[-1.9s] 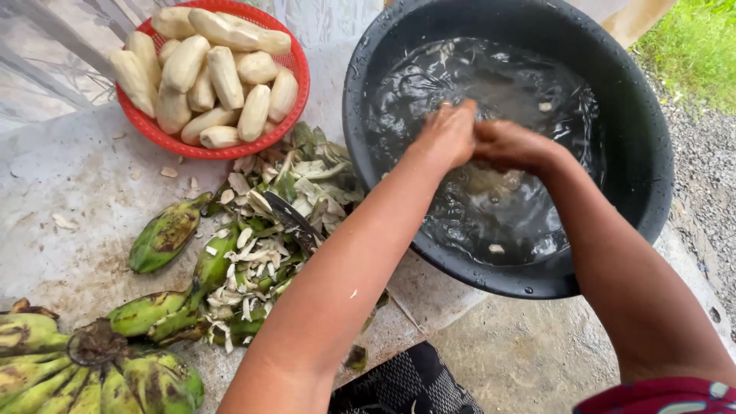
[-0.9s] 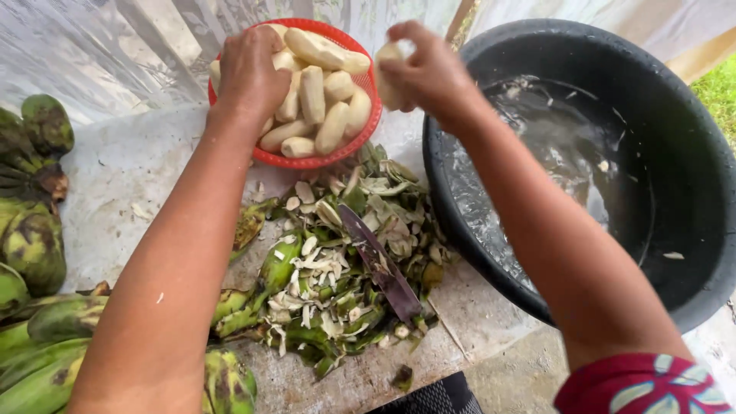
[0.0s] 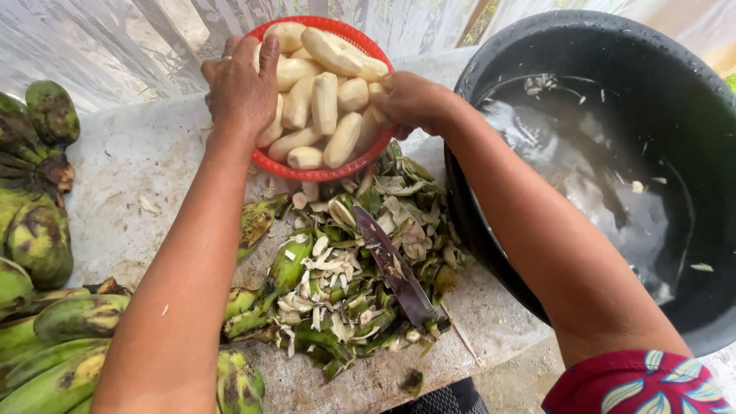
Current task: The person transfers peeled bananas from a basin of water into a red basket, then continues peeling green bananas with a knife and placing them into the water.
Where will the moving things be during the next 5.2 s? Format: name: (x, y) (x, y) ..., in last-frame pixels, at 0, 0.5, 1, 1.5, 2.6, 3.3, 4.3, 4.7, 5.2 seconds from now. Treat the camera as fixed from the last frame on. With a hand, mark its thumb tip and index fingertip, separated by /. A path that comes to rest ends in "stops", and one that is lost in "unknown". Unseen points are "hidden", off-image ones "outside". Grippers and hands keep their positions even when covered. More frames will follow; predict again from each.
red plastic basket: (315, 99) (315, 101) (295, 179) stops
kitchen knife: (394, 267) (394, 267) (394, 267) (401, 265) (394, 341) (431, 336) (386, 374) (405, 355) (408, 325)
peeled banana: (377, 103) (383, 96) (381, 129) (378, 183) stops
peeled banana: (262, 60) (208, 186) stops
short green banana: (290, 262) (290, 262) (290, 262) (290, 262) (336, 274) (316, 333) (350, 357) (377, 340) (330, 322)
green banana with brown blotches: (256, 225) (256, 225) (256, 225) (269, 205) (212, 359) stops
brown banana stem piece: hidden hidden hidden hidden hidden hidden (436, 306) (453, 301) (431, 261)
left hand: (274, 47)/(262, 51) (250, 42)/(243, 30) (215, 61)/(214, 43) (251, 223)/(267, 166) (337, 317)/(319, 261) (374, 400)/(390, 366) (376, 398)/(387, 322) (377, 367)/(369, 324) (351, 345)/(317, 298)
right hand: (372, 98)/(377, 116) (381, 115)/(394, 109) (379, 109)/(380, 96) (401, 275)/(424, 268) (397, 330)/(375, 279) (429, 321)/(412, 279) (409, 401)/(380, 322) (409, 352)/(386, 315) (414, 306)/(404, 313)

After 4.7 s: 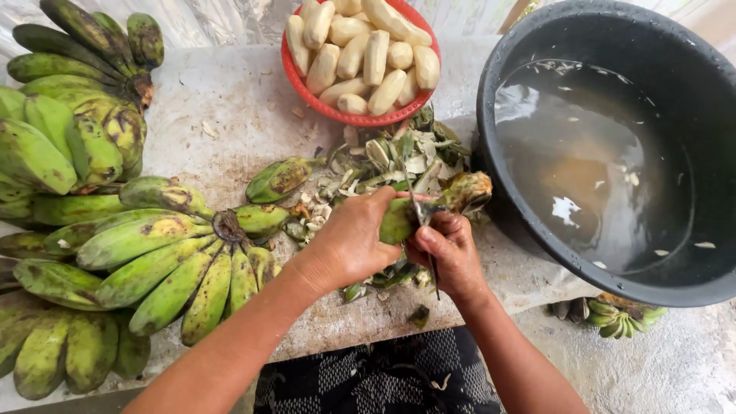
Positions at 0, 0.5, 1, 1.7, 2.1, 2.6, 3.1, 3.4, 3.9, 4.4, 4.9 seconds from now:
kitchen knife: (421, 224) (428, 198) (417, 221) (375, 206) (408, 209) (421, 202) (371, 216) (368, 223) (402, 236) (394, 226) (370, 204)
short green banana: (398, 219) (359, 204) (333, 186) (358, 175) (364, 175) (348, 187) (354, 181) (358, 186) (362, 189) (363, 191) (347, 227)
brown banana stem piece: (468, 191) (453, 155) hidden hidden hidden hidden hidden hidden hidden hidden hidden
left hand: (393, 247)/(391, 211) (372, 231)/(350, 186) (334, 181)/(332, 160) (334, 172)/(356, 169) (355, 179)/(363, 157) (323, 174)/(346, 160) (331, 174)/(345, 156) (333, 177)/(351, 165) (345, 183)/(348, 154) (358, 194)/(346, 157) (349, 204)/(317, 168)
right hand: (424, 228)/(407, 207) (433, 192)/(423, 203) (429, 197)/(370, 201) (375, 232)/(388, 171) (406, 206)/(395, 170) (418, 196)/(413, 159) (379, 244)/(382, 178) (378, 249)/(381, 184) (401, 228)/(383, 188) (383, 226)/(382, 181) (382, 228)/(379, 179)

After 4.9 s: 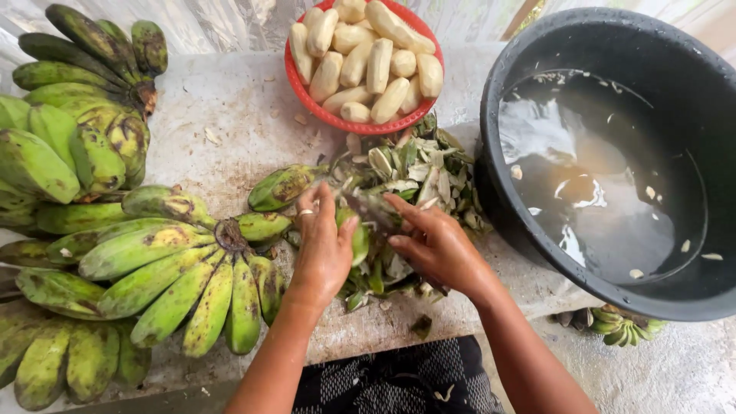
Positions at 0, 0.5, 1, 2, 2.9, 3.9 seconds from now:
red plastic basket: (365, 63) (373, 55) (353, 57) (140, 145) (298, 85) (294, 93)
kitchen knife: (377, 214) (401, 229) (396, 189) (284, 219) (465, 156) (404, 208)
short green banana: (353, 236) (297, 246) (297, 246) hidden (420, 185) (389, 180)
left hand: (356, 214)/(324, 176) (332, 92)/(336, 88) (315, 97)/(324, 90) (99, 252)/(117, 215) (276, 141)/(268, 117) (373, 168)/(378, 144)
right hand: (390, 239)/(387, 189) (424, 119)/(438, 97) (414, 225)/(407, 189) (295, 260)/(298, 212) (439, 184)/(439, 157) (415, 246)/(414, 186)

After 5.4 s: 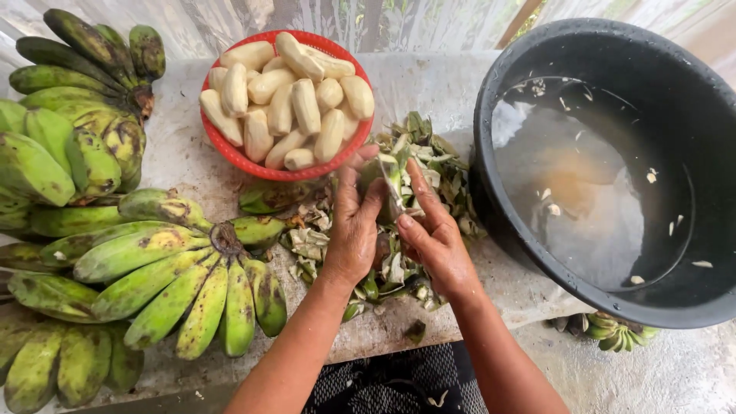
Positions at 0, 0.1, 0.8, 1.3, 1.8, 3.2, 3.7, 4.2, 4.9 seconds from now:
red plastic basket: (286, 106) (286, 106) (286, 106) (286, 106) (290, 106) (147, 242) (55, 362) outside outside
kitchen knife: (397, 205) (395, 206) (438, 207) (431, 212) (432, 115) (406, 203) (197, 327) (182, 336) (154, 351)
short green banana: (379, 178) (380, 182) (381, 184) (405, 164) (409, 77) (361, 136) (162, 359) (124, 355) (49, 346)
left hand: (378, 182)/(376, 152) (380, 184)/(380, 154) (360, 173)/(371, 149) (288, 145)/(236, 118) (241, 149)/(225, 110) (50, 158)/(101, 153) (145, 321)/(172, 315) (185, 369)/(203, 368) (151, 404)/(167, 404)
right hand: (396, 224)/(413, 166) (398, 221)/(410, 167) (438, 196)/(434, 158) (453, 189)/(409, 195) (455, 117)/(386, 80) (379, 130)/(325, 130) (236, 371)/(243, 391) unknown

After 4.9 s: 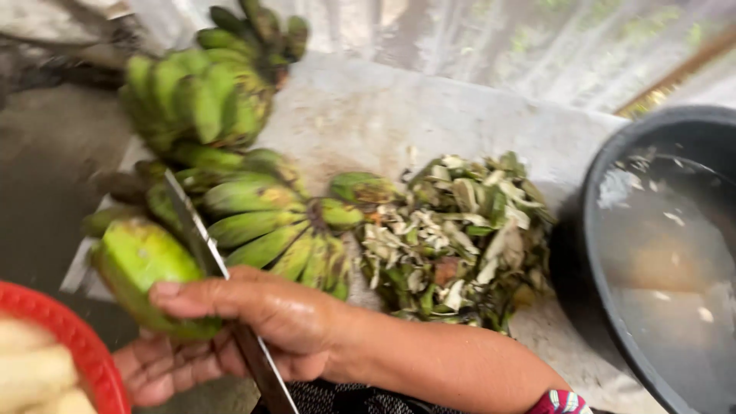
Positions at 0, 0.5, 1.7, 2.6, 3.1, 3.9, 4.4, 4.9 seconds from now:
kitchen knife: (230, 299) (432, 232) (451, 225) (431, 212) (434, 254) (431, 222) (442, 253) (474, 276)
short green banana: (152, 276) (403, 197) (439, 189) (415, 175) (404, 178) (410, 173) (412, 180) (414, 194)
left hand: (180, 361)/(192, 365) (185, 357)/(216, 347) (420, 181)/(431, 159) (406, 178)/(411, 146) (411, 189)/(406, 156) (387, 167)/(399, 141) (396, 177)/(402, 146) (398, 189)/(405, 156)
right hand: (172, 292)/(149, 338) (393, 224)/(396, 204) (445, 243)/(457, 190) (425, 221)/(436, 162) (422, 211)/(419, 172) (426, 239)/(438, 180) (438, 224)/(432, 189) (459, 206)/(461, 175)

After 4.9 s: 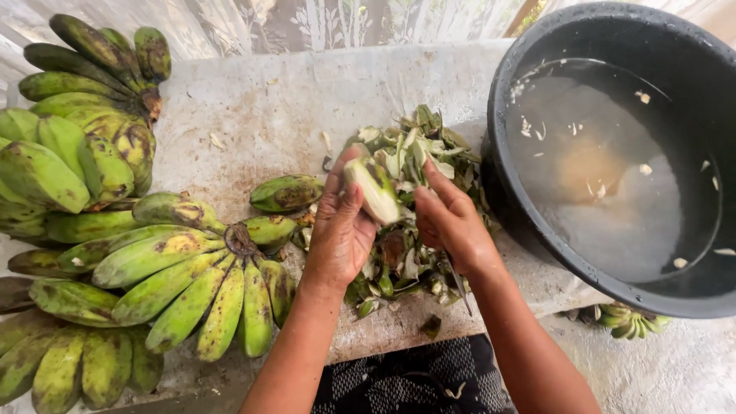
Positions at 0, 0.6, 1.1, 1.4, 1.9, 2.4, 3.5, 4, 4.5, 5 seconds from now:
kitchen knife: (449, 259) (431, 258) (413, 233) (440, 255) (426, 235) (445, 244) (437, 244) (467, 259) (398, 225) (438, 258)
short green banana: (371, 190) (377, 197) (371, 185) (385, 192) (377, 183) (377, 186) (385, 192) (348, 175) (366, 177) (372, 183)
left hand: (353, 188)/(355, 150) (374, 198)/(375, 174) (359, 184)/(357, 150) (370, 193)/(369, 160) (365, 189)/(362, 157) (382, 203)/(373, 167) (397, 213)/(384, 179) (330, 176)/(325, 139) (350, 169)/(362, 149) (361, 173)/(369, 146)
right hand: (421, 192)/(418, 158) (403, 205)/(397, 180) (393, 222)/(393, 164) (407, 203)/(394, 168) (401, 216)/(389, 171) (416, 203)/(392, 177) (416, 202)/(396, 173) (436, 183)/(447, 137) (393, 241)/(396, 185) (421, 209)/(401, 190)

